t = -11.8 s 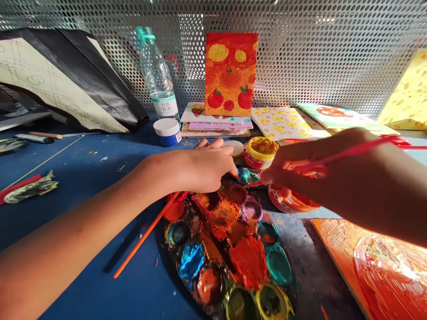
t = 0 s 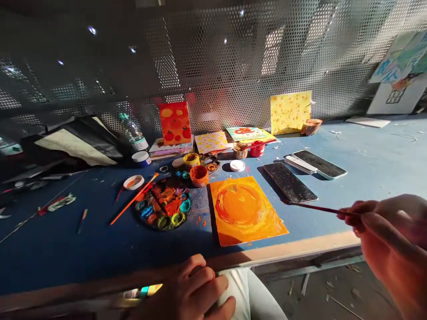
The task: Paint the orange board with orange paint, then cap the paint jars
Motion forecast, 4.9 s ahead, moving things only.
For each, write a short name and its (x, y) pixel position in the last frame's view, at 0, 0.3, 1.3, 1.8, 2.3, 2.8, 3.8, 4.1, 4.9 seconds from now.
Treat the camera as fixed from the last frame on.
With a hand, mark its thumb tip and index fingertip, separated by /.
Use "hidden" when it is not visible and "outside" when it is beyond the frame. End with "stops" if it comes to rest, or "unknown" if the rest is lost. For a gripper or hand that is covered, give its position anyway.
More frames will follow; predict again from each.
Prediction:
thin red paintbrush: (357, 215) (373, 251) (278, 182) (280, 183) (320, 216) (298, 233) (319, 212) (324, 206) (328, 197)
left hand: (223, 304)/(235, 308) (199, 297)/(212, 276) (242, 237)/(241, 218) (241, 237)/(237, 217) (245, 234)/(235, 217) (246, 235)/(234, 217) (246, 232)/(232, 214) (253, 234)/(249, 205) (248, 232)/(236, 199)
right hand: (354, 213)/(371, 216) (350, 248)/(357, 241) (265, 185)/(270, 187) (266, 187)/(274, 189) (288, 216)/(297, 222) (264, 224)/(271, 235) unknown

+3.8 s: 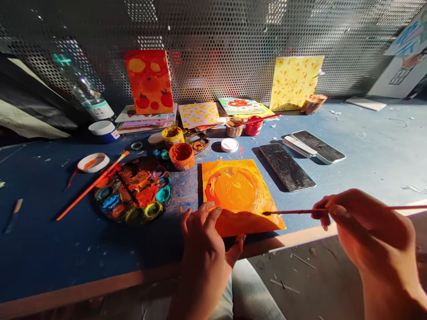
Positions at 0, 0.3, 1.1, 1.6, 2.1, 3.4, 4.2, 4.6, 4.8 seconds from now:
thin red paintbrush: (328, 209) (333, 201) (339, 190) (338, 196) (309, 142) (283, 150) (256, 126) (238, 140) (238, 143)
left hand: (236, 226)/(221, 209) (242, 226)/(242, 197) (237, 223)/(226, 189) (238, 222)/(225, 189) (238, 223)/(224, 189) (239, 224)/(221, 188) (243, 228)/(223, 190) stops

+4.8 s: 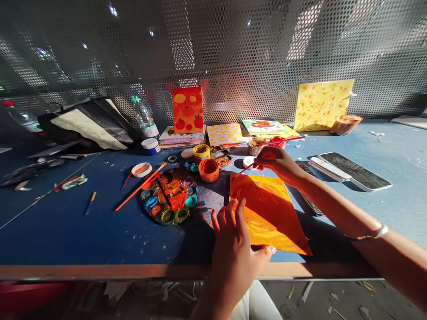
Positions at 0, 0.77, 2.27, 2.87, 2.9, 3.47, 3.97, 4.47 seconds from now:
thin red paintbrush: (262, 160) (270, 154) (295, 169) (288, 260) (290, 260) (297, 245) (292, 252) (318, 242)
left hand: (265, 244)/(245, 201) (263, 244)/(246, 202) (257, 242)/(232, 199) (242, 238)/(223, 195) (242, 238)/(223, 195) (239, 236)/(224, 196) stops
right hand: (251, 161)/(259, 163) (258, 158)/(265, 157) (269, 175)/(278, 177) (271, 250)/(264, 261) (273, 251)/(268, 263) (276, 237)/(278, 251) (268, 243)/(273, 259) (292, 238)/(296, 252)

